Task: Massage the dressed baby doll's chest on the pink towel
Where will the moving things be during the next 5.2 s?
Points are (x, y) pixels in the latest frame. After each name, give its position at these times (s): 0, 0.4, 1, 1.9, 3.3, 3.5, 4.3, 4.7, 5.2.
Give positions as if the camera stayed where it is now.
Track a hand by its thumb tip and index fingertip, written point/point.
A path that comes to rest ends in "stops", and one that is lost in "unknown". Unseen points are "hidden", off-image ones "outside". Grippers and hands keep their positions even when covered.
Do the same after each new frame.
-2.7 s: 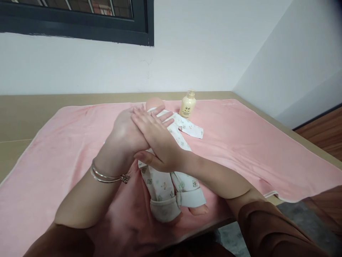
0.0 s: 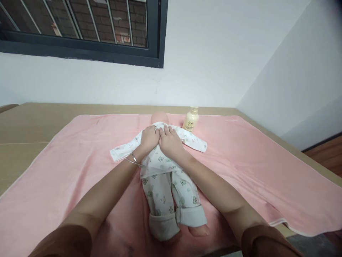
left hand: (157, 130)/(158, 131) (161, 136)/(158, 128) (159, 131)/(158, 128) (159, 131)/(158, 129) (163, 136)/(160, 128) (159, 131)/(160, 130) stops
right hand: (161, 137)/(161, 128) (164, 130)/(167, 125) (163, 133)/(168, 129) (164, 130)/(167, 125) (166, 130)/(167, 128) (164, 135)/(165, 128) (166, 130)/(166, 129) stops

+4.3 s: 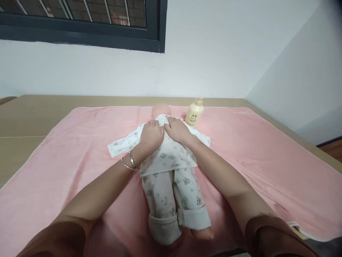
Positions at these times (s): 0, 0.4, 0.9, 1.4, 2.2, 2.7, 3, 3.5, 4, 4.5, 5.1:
left hand: (161, 126)/(158, 124) (160, 125)/(159, 128) (160, 125)/(158, 126) (156, 123)/(158, 124) (157, 121)/(157, 122) (158, 123)/(159, 126) (160, 126)/(159, 123) (160, 126)/(157, 122) (159, 124)/(156, 119) (160, 126)/(157, 122) (146, 110)/(150, 120)
right hand: (166, 123)/(167, 122) (165, 125)/(165, 126) (164, 125)/(165, 125) (162, 125)/(163, 121) (163, 124)/(165, 129) (163, 124)/(165, 125) (164, 122)/(166, 120) (163, 121)/(165, 119) (163, 122)/(165, 120) (163, 123)/(165, 119) (159, 127)/(159, 118)

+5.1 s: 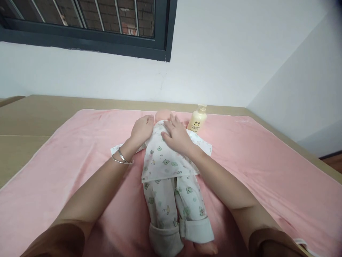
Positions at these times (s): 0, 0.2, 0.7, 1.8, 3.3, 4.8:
left hand: (151, 115)/(154, 125) (151, 113)/(154, 122) (155, 114)/(159, 120) (180, 95)/(195, 101) (172, 107)/(177, 102) (177, 111)/(183, 112)
right hand: (164, 133)/(163, 123) (164, 131)/(164, 120) (163, 132)/(164, 121) (193, 108)/(195, 104) (158, 124)/(161, 105) (186, 109)/(181, 104)

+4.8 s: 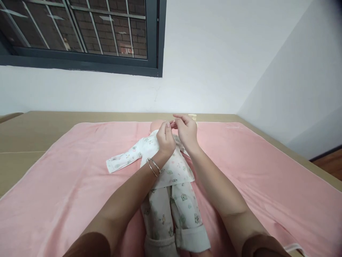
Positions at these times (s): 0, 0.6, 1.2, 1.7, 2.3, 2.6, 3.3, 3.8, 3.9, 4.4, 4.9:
left hand: (167, 123)/(174, 123) (149, 137)/(152, 131) (155, 137)/(158, 137) (151, 136)/(155, 134) (153, 139)/(157, 135) (156, 140)/(157, 135) (154, 139)/(158, 135) (155, 139)/(158, 137) (155, 139)/(158, 136) (160, 142)/(160, 135) (159, 142)/(155, 136)
right hand: (176, 120)/(172, 116) (158, 145)/(152, 143) (162, 145)/(156, 139) (161, 145)/(159, 137) (162, 143)/(156, 137) (162, 141)/(164, 134) (159, 145)/(155, 137) (159, 145)/(155, 136) (161, 140)/(159, 132) (164, 137)/(165, 131) (162, 139)/(165, 133)

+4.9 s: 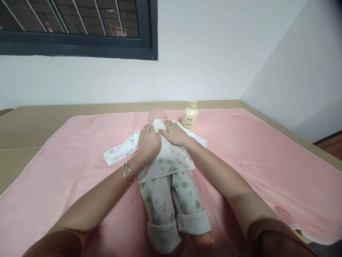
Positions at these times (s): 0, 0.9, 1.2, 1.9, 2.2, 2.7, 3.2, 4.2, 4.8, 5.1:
left hand: (157, 133)/(152, 126) (155, 129)/(155, 131) (156, 129)/(155, 131) (156, 132)/(154, 127) (156, 131)/(154, 128) (156, 132)/(156, 131) (156, 132)/(154, 130) (157, 133)/(156, 132) (157, 133)/(154, 136) (157, 131)/(154, 132)
right hand: (159, 129)/(163, 123) (159, 130)/(161, 131) (160, 128)/(163, 126) (159, 128)/(161, 128) (159, 129)/(162, 132) (159, 128)/(163, 129) (159, 127)/(163, 124) (161, 129)/(163, 130) stops

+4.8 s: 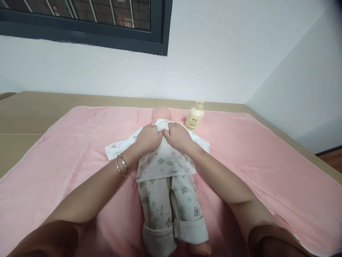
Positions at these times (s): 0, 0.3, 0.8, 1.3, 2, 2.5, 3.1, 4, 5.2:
left hand: (161, 131)/(157, 133) (161, 128)/(158, 129) (160, 129)/(158, 127) (161, 129)/(159, 124) (160, 126)/(159, 125) (158, 127)/(158, 128) (160, 129)/(159, 129) (159, 131)/(159, 131) (161, 132)/(161, 126)

